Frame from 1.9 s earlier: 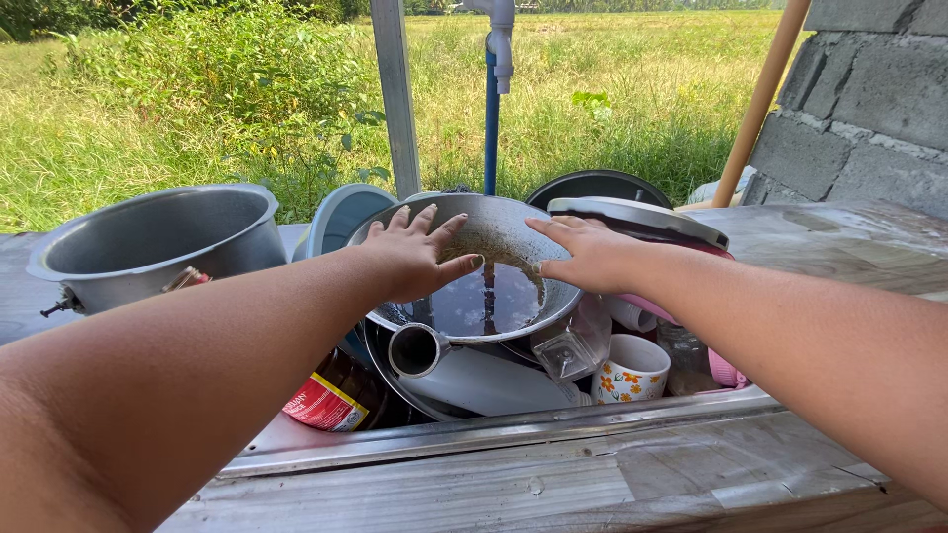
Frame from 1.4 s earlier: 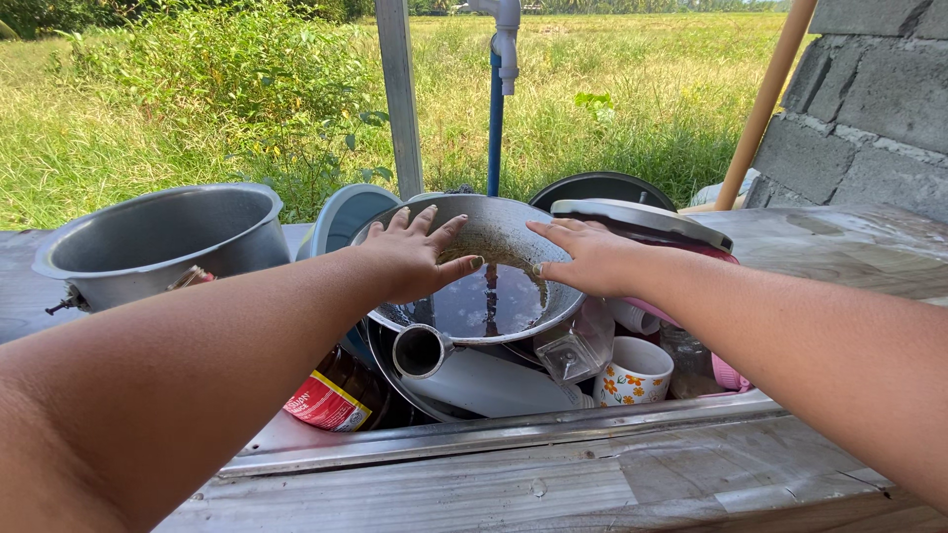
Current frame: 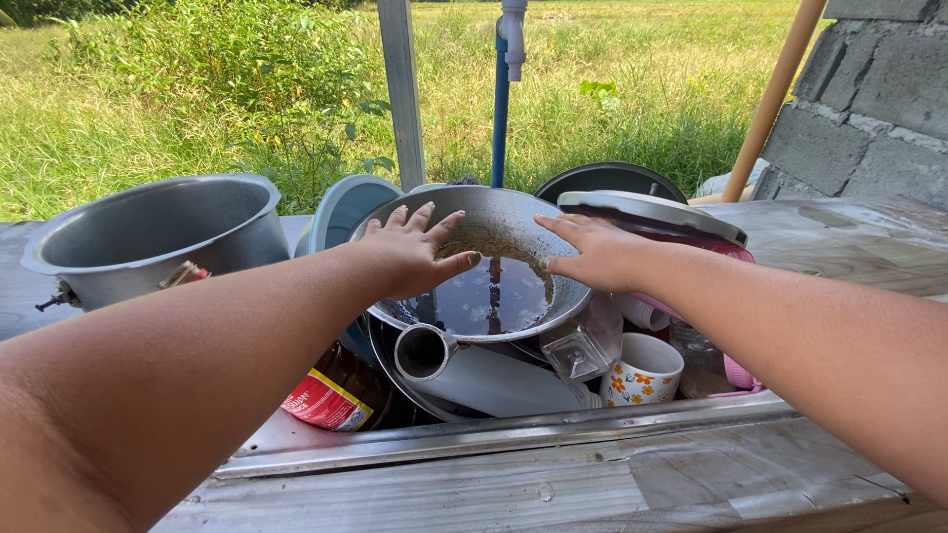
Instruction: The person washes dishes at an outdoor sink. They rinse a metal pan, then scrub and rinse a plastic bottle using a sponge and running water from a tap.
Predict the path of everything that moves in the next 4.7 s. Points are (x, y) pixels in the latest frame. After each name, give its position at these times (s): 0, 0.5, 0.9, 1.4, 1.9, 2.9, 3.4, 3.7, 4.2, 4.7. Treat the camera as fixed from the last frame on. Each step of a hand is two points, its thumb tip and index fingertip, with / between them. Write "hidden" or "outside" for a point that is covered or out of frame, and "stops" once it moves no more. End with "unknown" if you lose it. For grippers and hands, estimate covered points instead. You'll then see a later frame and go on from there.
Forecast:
silver pot lid: (655, 213) (655, 213) (655, 213) (655, 213) (655, 213) (655, 213) (655, 213) (655, 213) (655, 213) (663, 196)
left hand: (475, 259)/(460, 213) (471, 261)/(457, 214) (433, 214)/(407, 167) (413, 235)/(386, 181) (420, 235)/(394, 184) (522, 18)/(507, 4) (488, 24)/(457, 19) (499, 138)/(508, 135) (542, 172)/(535, 180) (590, 214)/(585, 227)
right hand: (549, 266)/(539, 215) (555, 269)/(544, 219) (571, 262)/(560, 206) (580, 264)/(572, 204) (576, 267)/(568, 212) (525, 140)/(523, 151) (502, 130)/(490, 133) (514, 129)/(507, 130) (558, 170)/(548, 179) (641, 185)/(640, 183)

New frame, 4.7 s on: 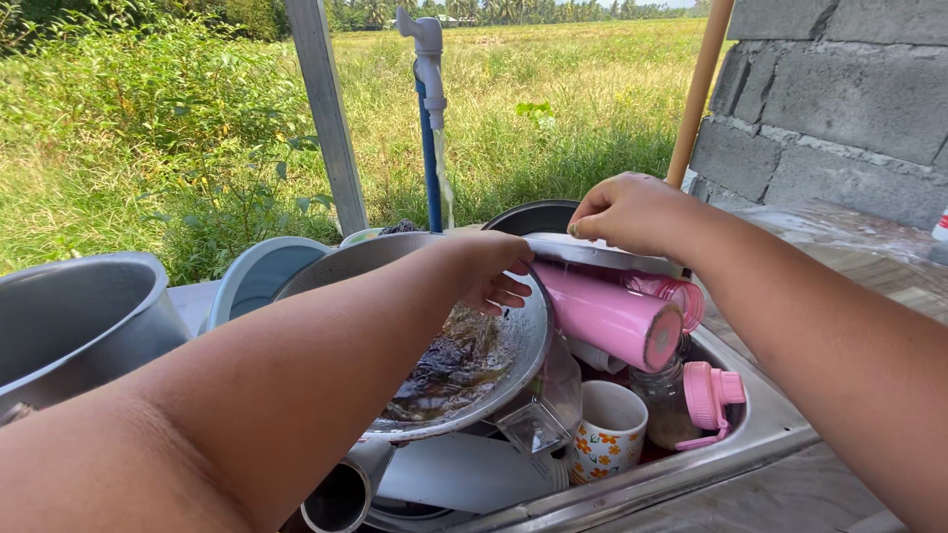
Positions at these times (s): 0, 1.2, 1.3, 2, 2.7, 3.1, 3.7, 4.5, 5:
metal pan with tube handle: (441, 352) (441, 352) (441, 352) (430, 344) (371, 378) (348, 435) outside hidden outside
pink flask: (607, 315) (643, 306) (635, 313) (633, 332) stops
left hand: (531, 260)/(527, 273) (592, 254)/(591, 263) (589, 258)/(587, 267) (395, 303)/(391, 314) (324, 318)/(285, 296) (324, 297)/(300, 277) (354, 326)/(345, 321) (856, 313)/(838, 285) outside/(938, 240)
right hand: (578, 233)/(577, 229) (679, 366)/(707, 290) (671, 373)/(697, 297) (395, 444)/(385, 499) (365, 417)/(365, 428) (398, 474)/(411, 496) outside outside outside

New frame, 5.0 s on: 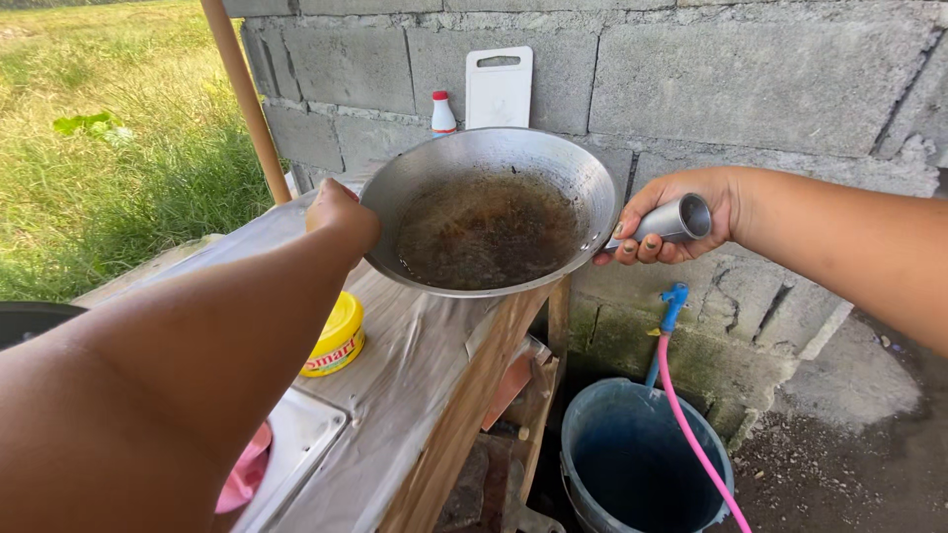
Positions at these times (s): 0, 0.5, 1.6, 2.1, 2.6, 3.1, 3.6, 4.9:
metal pan with tube handle: (489, 215) (466, 191) outside stops
left hand: (358, 215)/(348, 202) (363, 217)/(354, 203) (218, 194)/(213, 222) outside outside outside outside outside
right hand: (624, 227)/(608, 260) (584, 209)/(573, 238) (219, 232)/(213, 226) outside outside outside outside outside

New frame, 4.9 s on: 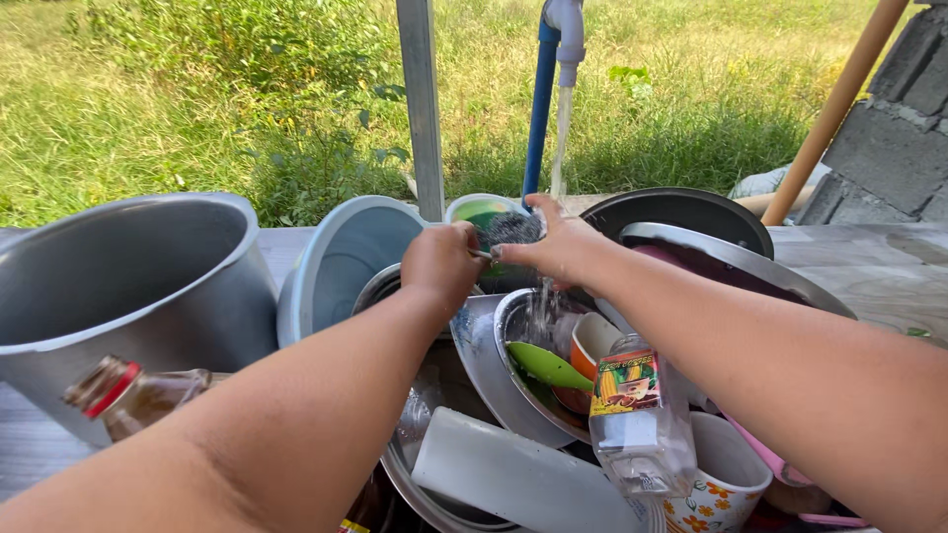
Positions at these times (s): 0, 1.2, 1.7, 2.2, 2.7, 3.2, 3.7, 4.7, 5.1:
green dish soap tub: (486, 230) (525, 244) (534, 254) (538, 255) (545, 254) (553, 269) (736, 334) outside outside
steel wool scourer: (512, 231) (528, 415) (483, 524) stops
yellow lidded tub: outside outside outside outside outside outside outside outside (918, 318)
left hand: (488, 260)/(471, 250) (503, 271)/(488, 248) (512, 283)/(496, 261) (530, 252)/(496, 257) outside outside (635, 127)/(599, 128) outside outside/(861, 340)
right hand: (513, 255)/(533, 214) (545, 422)/(510, 372) (530, 313)/(515, 321) (569, 251)/(556, 274) (589, 250)/(576, 277) (601, 272)/(585, 294) (861, 314)/(827, 345) outside outside

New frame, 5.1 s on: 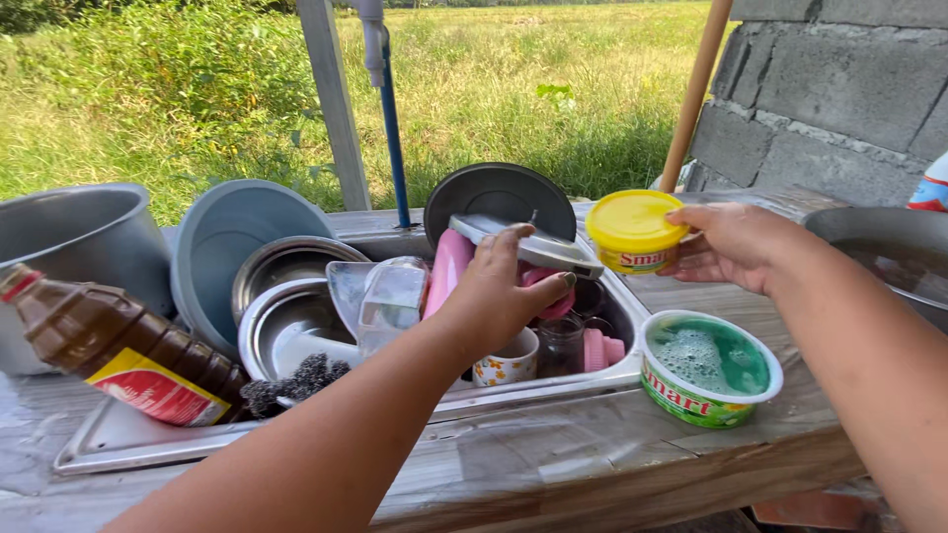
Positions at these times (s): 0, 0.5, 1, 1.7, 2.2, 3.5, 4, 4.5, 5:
yellow lidded tub: (637, 231) (166, 404) (67, 399) outside outside outside outside hidden hidden
clear plastic jar with label: (393, 303) (393, 303) (393, 303) (393, 303) (393, 303) (366, 204) (375, 214) (246, 186) (88, 173)
brown soy sauce bottle: (126, 355) (126, 355) (126, 355) (126, 355) (126, 355) (126, 355) (126, 355) (126, 355) (151, 335)
left hand: (569, 284)/(530, 227) (105, 462)/(60, 374) (14, 458)/outside (366, 364)/(366, 301) (417, 102)/(392, 39) (364, 135)/(349, 126) (341, 235)/(344, 247) (226, 205)/(226, 211) (131, 255)/(106, 265)
right hand: (675, 219)/(664, 235) (179, 359)/(178, 395) outside (418, 318)/(414, 315) (501, 254)/(498, 240) (386, 229)/(430, 184) (394, 230)/(432, 199) (321, 222)/(295, 149) (181, 210)/(118, 112)

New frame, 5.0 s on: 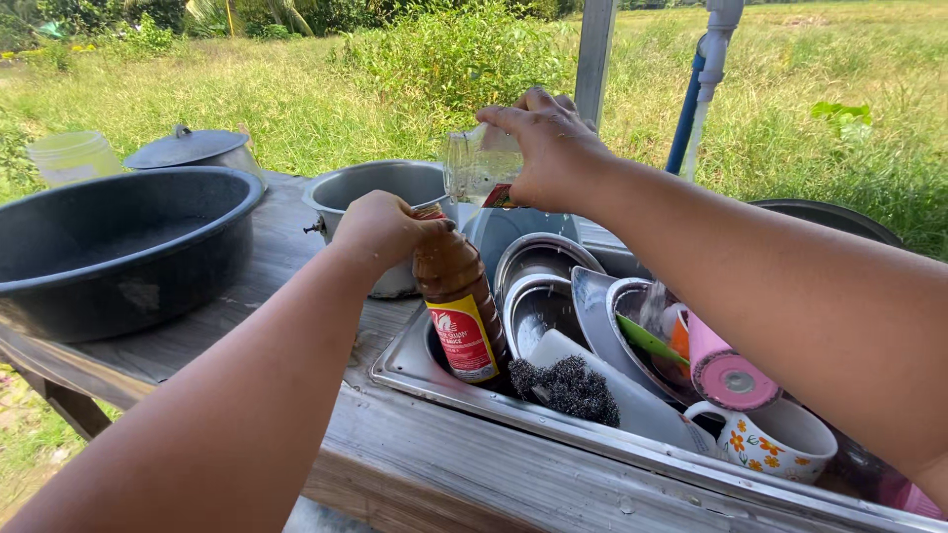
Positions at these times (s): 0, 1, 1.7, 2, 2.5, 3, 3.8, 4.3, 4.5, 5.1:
clear plastic jar with label: (493, 167) (527, 154) (662, 208) (671, 220) (655, 243) (858, 271) (710, 197) (684, 215) (684, 217) (876, 188)
brown soy sauce bottle: (458, 303) (477, 296) (470, 329) stops
left hand: (448, 231)/(424, 233) (498, 226)/(463, 224) (525, 264)/(532, 259) (550, 272)/(543, 274) (564, 280)/(564, 286) (761, 304)/(756, 315) (718, 164)/(711, 179) (704, 179)/(694, 191) (663, 149)/(678, 180) (752, 223)/(762, 240)
right hand: (503, 202)/(484, 112) (562, 183)/(509, 114) (658, 205)/(672, 207) (668, 222)/(678, 211) (670, 270)/(653, 202) (895, 295)/(797, 222) (703, 194)/(727, 169) (678, 209)/(709, 196) (677, 214)/(704, 194) (876, 212)/(885, 130)

